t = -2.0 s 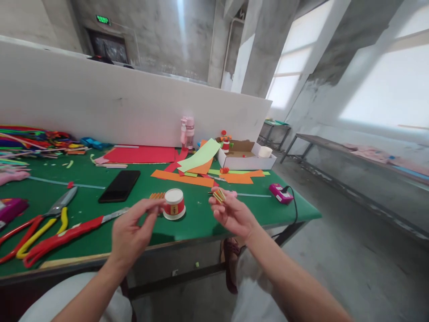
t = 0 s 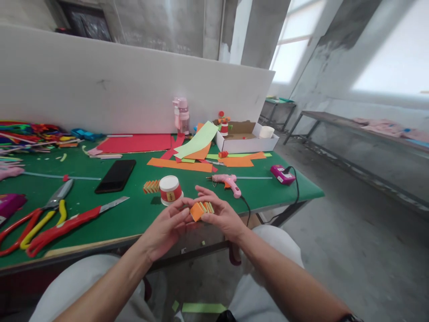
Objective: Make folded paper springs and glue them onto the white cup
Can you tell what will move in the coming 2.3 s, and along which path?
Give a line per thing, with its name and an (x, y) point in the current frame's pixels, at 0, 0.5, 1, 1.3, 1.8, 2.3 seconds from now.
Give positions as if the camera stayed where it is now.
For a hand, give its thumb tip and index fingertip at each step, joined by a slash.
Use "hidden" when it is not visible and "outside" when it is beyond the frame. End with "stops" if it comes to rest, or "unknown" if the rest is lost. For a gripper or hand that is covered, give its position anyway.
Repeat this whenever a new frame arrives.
orange and green folded paper spring: (202, 210) (195, 208) (187, 233) (173, 238) (99, 184) (103, 183)
white and red paper cup with attached spring: (170, 191) (170, 191) (170, 191) (169, 188) (149, 194) (158, 194)
left hand: (192, 209)/(193, 205) (191, 210)/(191, 206) (181, 233)/(181, 227) (166, 238)/(169, 230) (93, 185)/(91, 184) (100, 183)/(94, 183)
right hand: (198, 218)/(195, 202) (193, 216)/(193, 202) (185, 194)/(184, 170) (173, 193)/(164, 173) (162, 193)/(129, 173) (153, 198)/(161, 184)

